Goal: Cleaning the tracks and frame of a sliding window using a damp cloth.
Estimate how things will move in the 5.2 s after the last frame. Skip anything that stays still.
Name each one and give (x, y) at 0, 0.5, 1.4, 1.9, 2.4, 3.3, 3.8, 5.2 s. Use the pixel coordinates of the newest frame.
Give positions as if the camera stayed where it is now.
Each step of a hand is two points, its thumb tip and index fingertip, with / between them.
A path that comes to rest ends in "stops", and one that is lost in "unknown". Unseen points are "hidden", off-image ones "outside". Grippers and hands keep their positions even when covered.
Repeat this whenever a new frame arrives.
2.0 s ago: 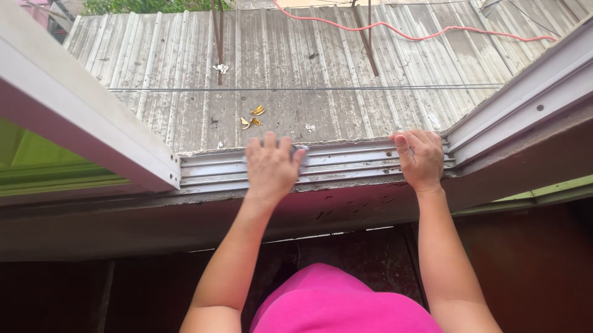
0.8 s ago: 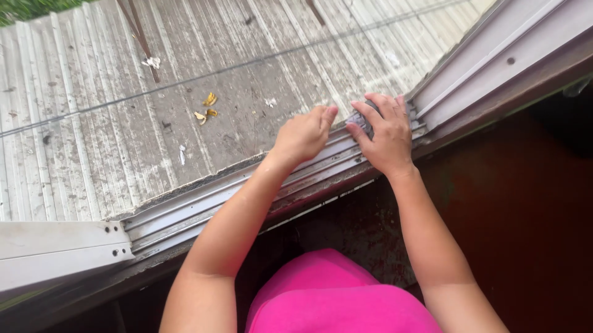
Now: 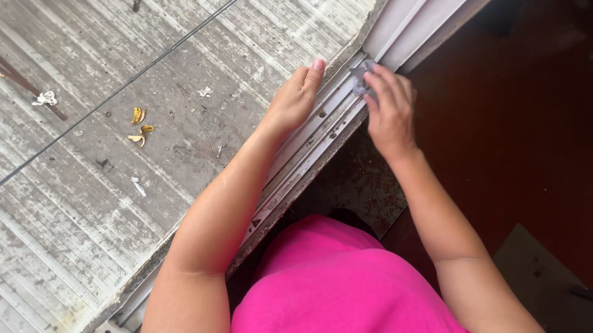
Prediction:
grey cleaning cloth: (364, 80) (365, 84) (387, 88) (371, 102) (366, 106) (405, 96) (363, 112) (329, 164)
left hand: (318, 62)/(319, 83) (326, 74)/(319, 73) (324, 95)/(323, 70) (322, 98)/(320, 72) (322, 97)/(319, 71) (321, 98)/(318, 72) (319, 103)/(318, 76) (318, 88)/(318, 69)
right hand: (359, 92)/(361, 76) (364, 102)/(358, 91) (384, 104)/(373, 96) (375, 105)/(362, 101) (369, 104)/(357, 105) (394, 101)/(406, 82) (362, 109)/(353, 103) (334, 159)/(342, 137)

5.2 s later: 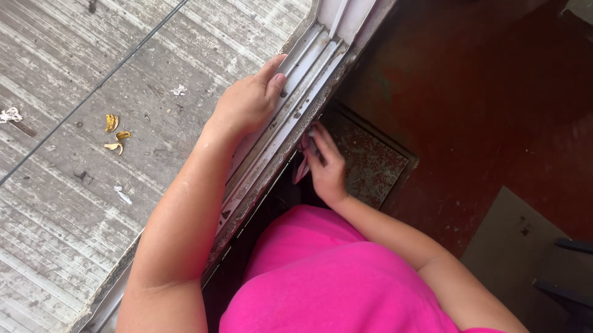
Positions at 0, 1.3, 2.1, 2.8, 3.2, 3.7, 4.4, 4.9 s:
grey cleaning cloth: (305, 154) (325, 89) (310, 110) (324, 116) (329, 102) (333, 100) (323, 115) (325, 115)
left hand: (281, 75)/(281, 55) (285, 83)/(287, 63) (283, 84)/(286, 63) (284, 86)/(286, 66) stops
right hand: (310, 148)/(315, 124) (327, 107)/(315, 95) (318, 124)/(303, 123) (320, 119)/(307, 120) (328, 109)/(314, 110) (334, 106)/(319, 105) (325, 117)/(311, 119) (327, 117)/(312, 119)

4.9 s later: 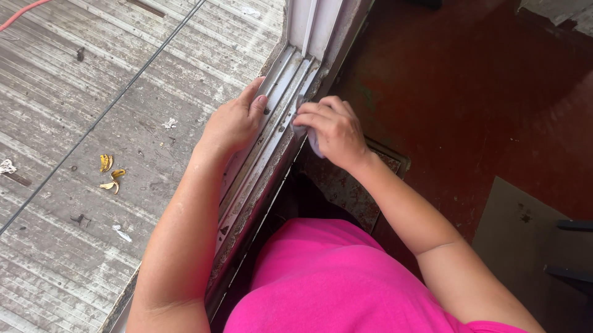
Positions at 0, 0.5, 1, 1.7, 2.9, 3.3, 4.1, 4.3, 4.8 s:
grey cleaning cloth: (305, 120) (306, 127) (285, 160) (289, 125) (270, 102) (251, 158) (283, 82) (274, 99) (265, 107)
left hand: (262, 99)/(262, 81) (262, 100)/(262, 82) (262, 99)/(262, 81) (257, 86)/(262, 82) (226, 60)/(245, 73) (225, 62)/(245, 74) (232, 69)/(249, 80) (245, 71)/(255, 77) (281, 125)/(270, 76)
right hand: (307, 121)/(293, 125) (305, 126)/(292, 133) (287, 158)/(275, 165) (283, 136)/(272, 123) (286, 118)/(270, 106) (270, 180)/(243, 174) (290, 101)/(274, 95) (281, 116)/(267, 107) (268, 82)/(280, 84)

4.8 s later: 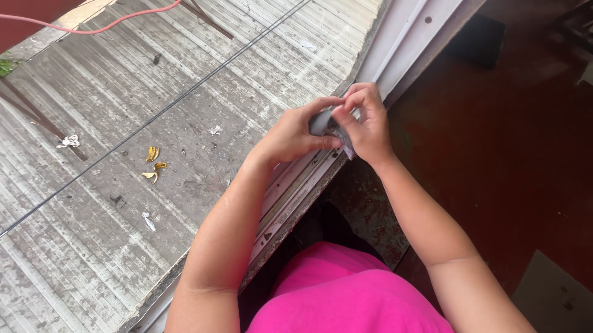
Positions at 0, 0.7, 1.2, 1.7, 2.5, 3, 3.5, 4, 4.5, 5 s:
grey cleaning cloth: (331, 127) (271, 64) (283, 66) (337, 121) (249, 225) (297, 162) (261, 204) (301, 151) (263, 195) (287, 159)
left hand: (343, 144)/(339, 101) (248, 58)/(256, 64) (246, 70)/(255, 54) (358, 128)/(332, 104) (261, 226)/(243, 221) (310, 157)/(294, 158) (275, 192)/(253, 203) (318, 149)/(294, 147) (282, 187)/(256, 193) (307, 157)/(283, 160)
right hand: (341, 106)/(348, 109) (304, 107)/(313, 110) (320, 100)/(321, 107) (340, 107)/(313, 105) (323, 152)/(286, 134) (320, 147)/(282, 119) (319, 147)/(281, 125) (323, 142)/(278, 121) (309, 147)/(286, 135) (304, 161)/(268, 140)

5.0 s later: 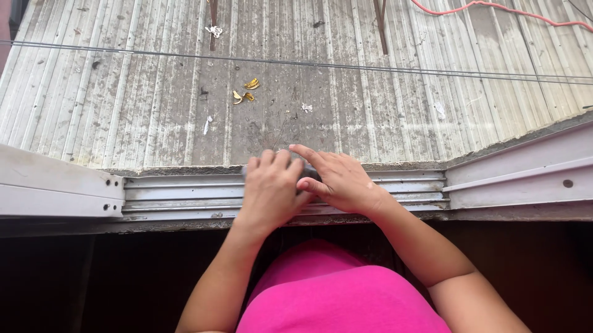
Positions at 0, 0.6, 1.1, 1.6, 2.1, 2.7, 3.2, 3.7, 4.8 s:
grey cleaning cloth: (295, 172) (165, 166) (159, 179) (184, 178) (208, 188) (242, 189) (197, 177) (166, 185) (150, 266)
left hand: (310, 187)/(291, 170) (185, 164)/(158, 156) (172, 175)/(164, 178) (207, 180)/(190, 184) (223, 186)/(197, 190) (244, 194)/(230, 184) (209, 188)/(183, 181) (193, 192)/(172, 182) (171, 205)/(157, 182)
right hand: (296, 184)/(295, 145) (250, 204)/(242, 147) (271, 218)/(238, 151) (280, 214)/(243, 150) (285, 214)/(247, 153) (286, 212)/(248, 152) (283, 209)/(247, 150) stops

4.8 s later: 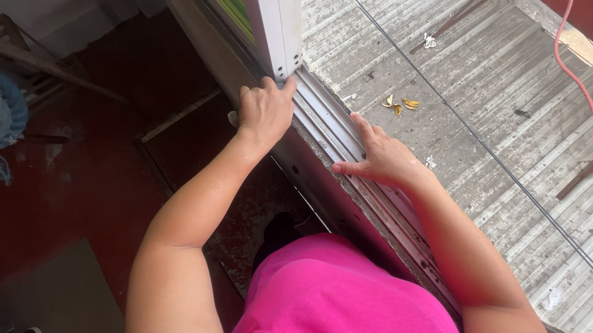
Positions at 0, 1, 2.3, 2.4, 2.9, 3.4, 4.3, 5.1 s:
grey cleaning cloth: (237, 117) (274, 93) (266, 83) (280, 99) (300, 125) (315, 146) hidden hidden
left hand: (281, 98)/(290, 77) (280, 100)/(281, 90) (279, 96)/(270, 80) (288, 107)/(279, 90) (306, 136)/(303, 118) (322, 151)/(322, 141) (300, 97)/(292, 87) unknown
right hand: (335, 169)/(355, 115) (334, 164)/(353, 112) (338, 155)/(356, 114) (339, 154)/(355, 115) (339, 156)/(354, 116) (344, 147)/(353, 117) (337, 157)/(358, 102) (335, 158)/(360, 107)

